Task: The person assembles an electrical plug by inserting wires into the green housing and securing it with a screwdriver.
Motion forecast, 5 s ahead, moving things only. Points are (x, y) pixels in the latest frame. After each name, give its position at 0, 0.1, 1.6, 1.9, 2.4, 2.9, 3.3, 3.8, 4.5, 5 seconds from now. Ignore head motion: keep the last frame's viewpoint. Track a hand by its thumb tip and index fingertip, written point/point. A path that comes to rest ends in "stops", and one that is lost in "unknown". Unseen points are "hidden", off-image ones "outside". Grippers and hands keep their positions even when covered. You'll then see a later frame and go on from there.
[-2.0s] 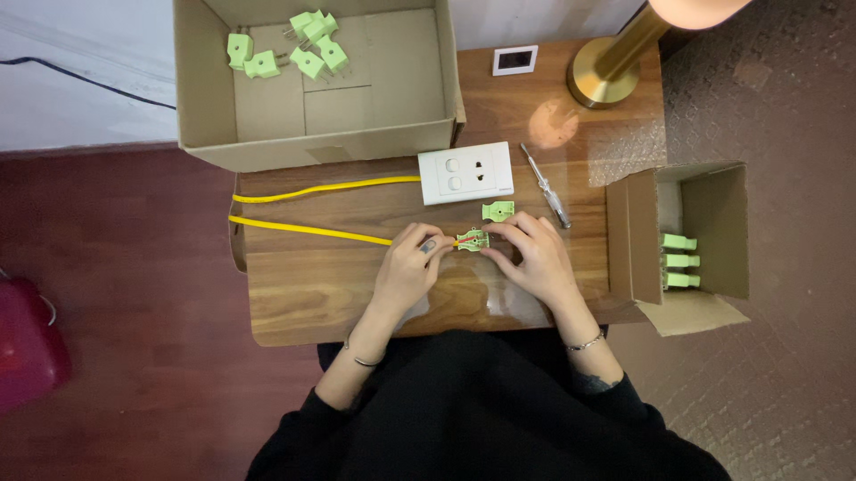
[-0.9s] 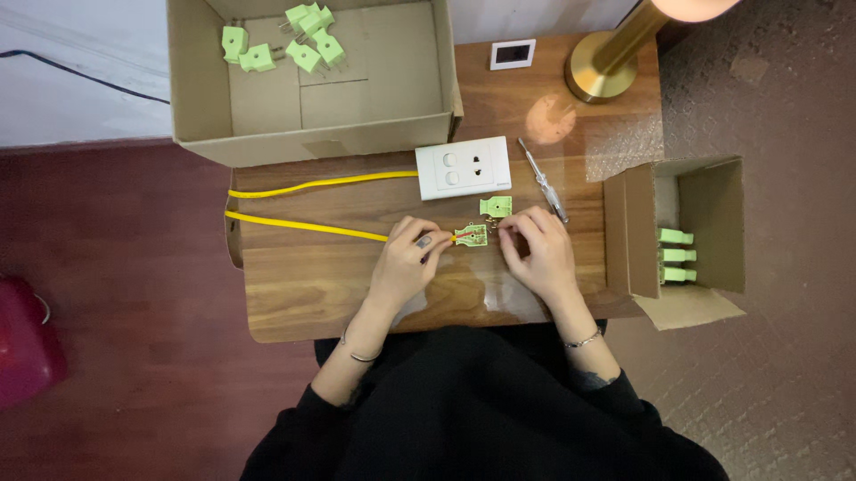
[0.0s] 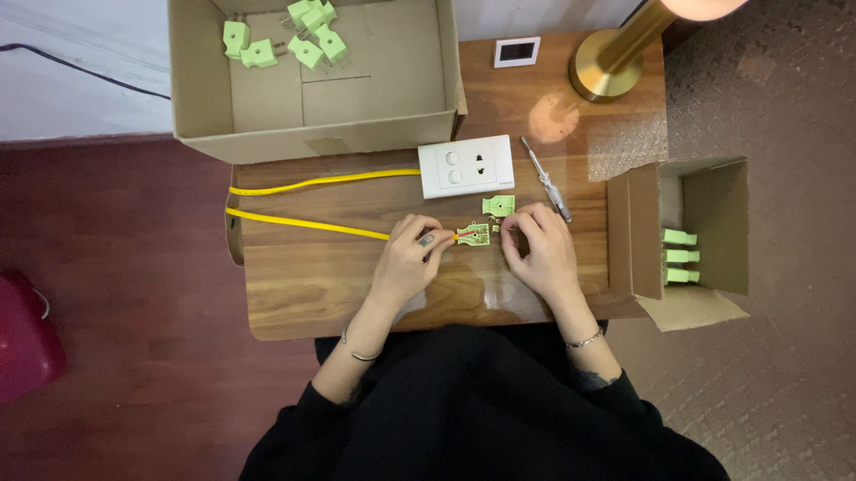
right hand: (505, 232)/(506, 229) (506, 231)/(507, 228) (503, 224)/(495, 223) (504, 226)/(501, 224) (497, 226)/(498, 227) (499, 227)/(493, 229) (494, 227)/(491, 228) (486, 236)/(489, 229) (505, 217)/(501, 205) (515, 213)/(514, 197)

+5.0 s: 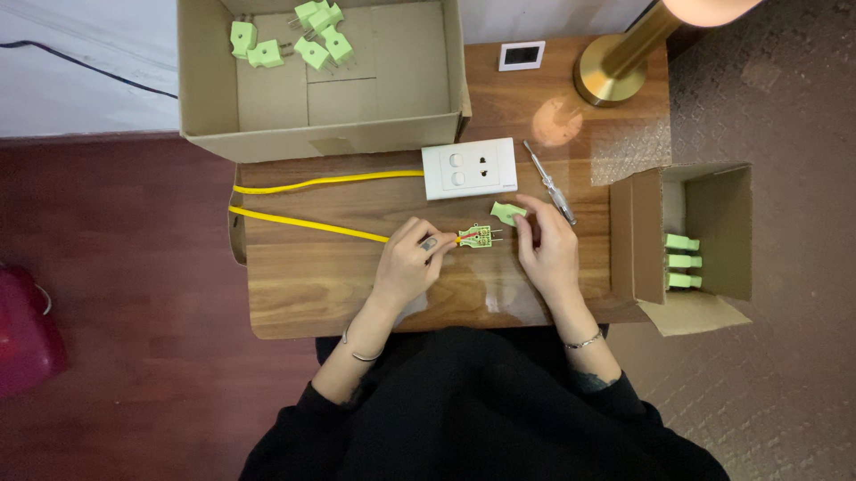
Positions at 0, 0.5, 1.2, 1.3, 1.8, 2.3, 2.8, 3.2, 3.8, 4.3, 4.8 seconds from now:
green plug cover: (507, 212) (506, 209) (506, 209) (506, 210) (481, 234) (477, 237) stops
left hand: (453, 239)/(454, 239) (453, 240)/(455, 238) (452, 240)/(453, 240) (452, 240)/(454, 239) (452, 239)/(452, 240) (450, 238)/(453, 240) (452, 240)/(453, 240) (461, 250)/(457, 231) (470, 251)/(472, 239) (469, 244)/(472, 246) (470, 252)/(473, 252)
right hand: (518, 217)/(517, 201) (513, 219)/(515, 200) (509, 221)/(518, 201) (509, 221)/(516, 201) (485, 245)/(487, 222) (482, 246)/(481, 224) (480, 247)/(479, 226) (479, 252)/(480, 238) (484, 250)/(484, 240) (487, 252)/(490, 247) (481, 252)/(483, 231)

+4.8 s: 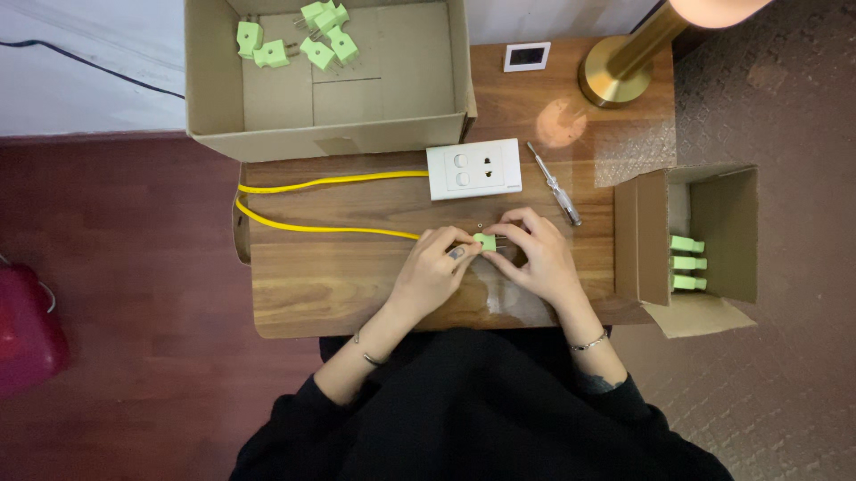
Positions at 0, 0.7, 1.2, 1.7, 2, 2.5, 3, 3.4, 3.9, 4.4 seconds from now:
left hand: (474, 253)/(477, 253) (466, 238)/(477, 233) (465, 231)/(467, 226) (469, 224)/(464, 225) (467, 229)/(462, 227) (477, 245)/(477, 237) (476, 475)/(517, 473) outside/(503, 480) outside/(508, 475) outside/(526, 461)

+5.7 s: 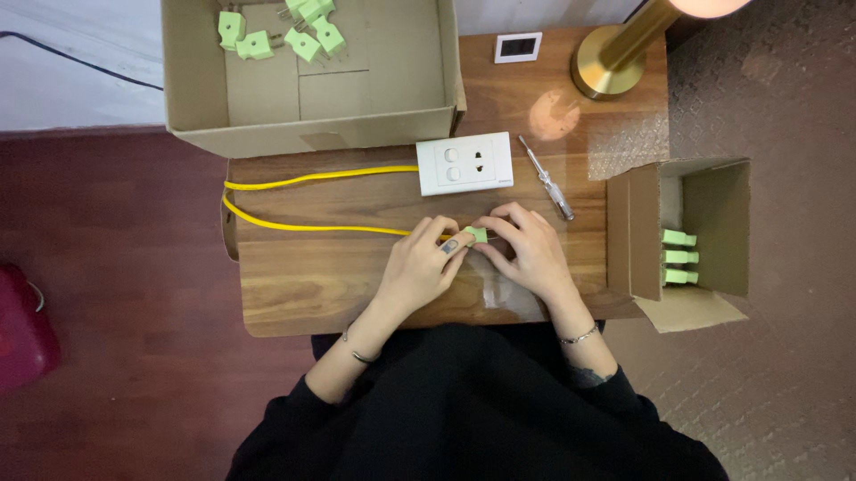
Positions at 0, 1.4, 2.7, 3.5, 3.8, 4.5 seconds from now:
green plug housing base: (476, 235) (481, 234) (471, 221) (472, 217) (470, 213) (468, 210)
green plug cover: (476, 235) (481, 234) (471, 221) (472, 217) (470, 213) (468, 210)
clear-handled screwdriver: (546, 178) (546, 178) (546, 178) (546, 178) (546, 179) (557, 230)
left hand: (463, 251)/(466, 241) (466, 241)/(472, 233) (470, 236)/(468, 220) (468, 231)/(467, 219) (467, 228)/(464, 216) (465, 224)/(463, 213)
right hand: (476, 245)/(478, 223) (488, 241)/(489, 213) (480, 230)/(485, 229) (528, 208)/(533, 197) (550, 201)/(566, 191) (561, 239)/(569, 233)

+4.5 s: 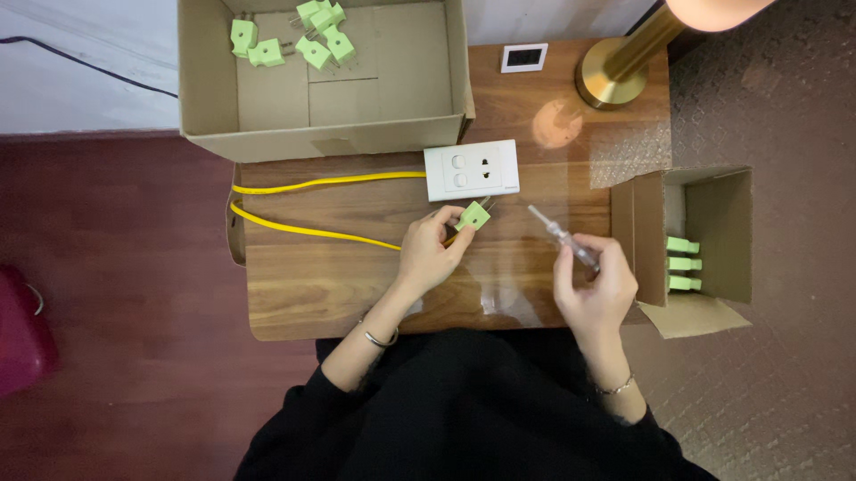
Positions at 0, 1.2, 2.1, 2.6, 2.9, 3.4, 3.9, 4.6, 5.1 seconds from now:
clear-handled screwdriver: (562, 237) (514, 249) stops
right hand: (566, 245)/(573, 240) (520, 258)/(527, 239) (522, 252)/(525, 233) (523, 246)/(528, 232) (519, 252)/(523, 242) (519, 248)/(524, 237) (523, 254)/(524, 239) (522, 249)/(526, 237) (516, 255)/(521, 245)

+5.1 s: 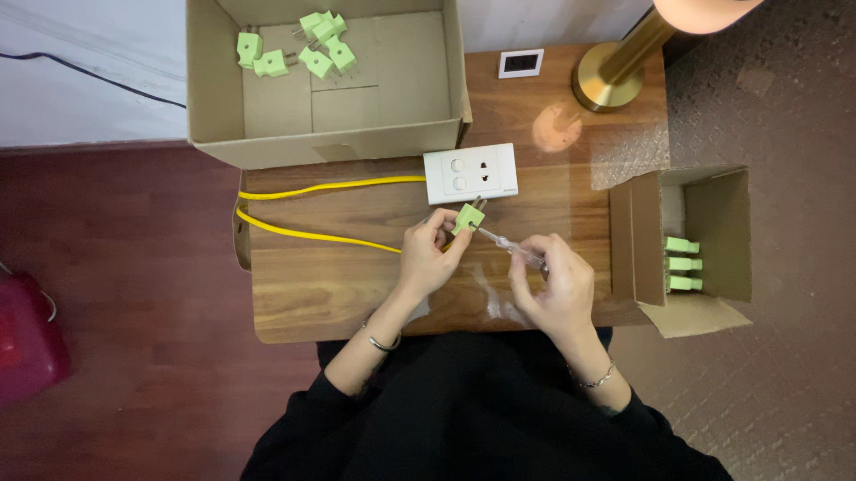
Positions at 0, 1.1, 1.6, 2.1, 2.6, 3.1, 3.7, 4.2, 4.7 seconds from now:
clear-handled screwdriver: (511, 247) (512, 244) (515, 245) (509, 247) (510, 245) (547, 213) (552, 197) stops
right hand: (515, 256)/(519, 246) (515, 247)/(532, 254) (520, 255)/(524, 248) (513, 258)/(518, 257) (513, 247)/(524, 248) (548, 224)/(565, 227) (551, 213)/(564, 214) (503, 231)/(491, 223) (489, 215)/(482, 208)

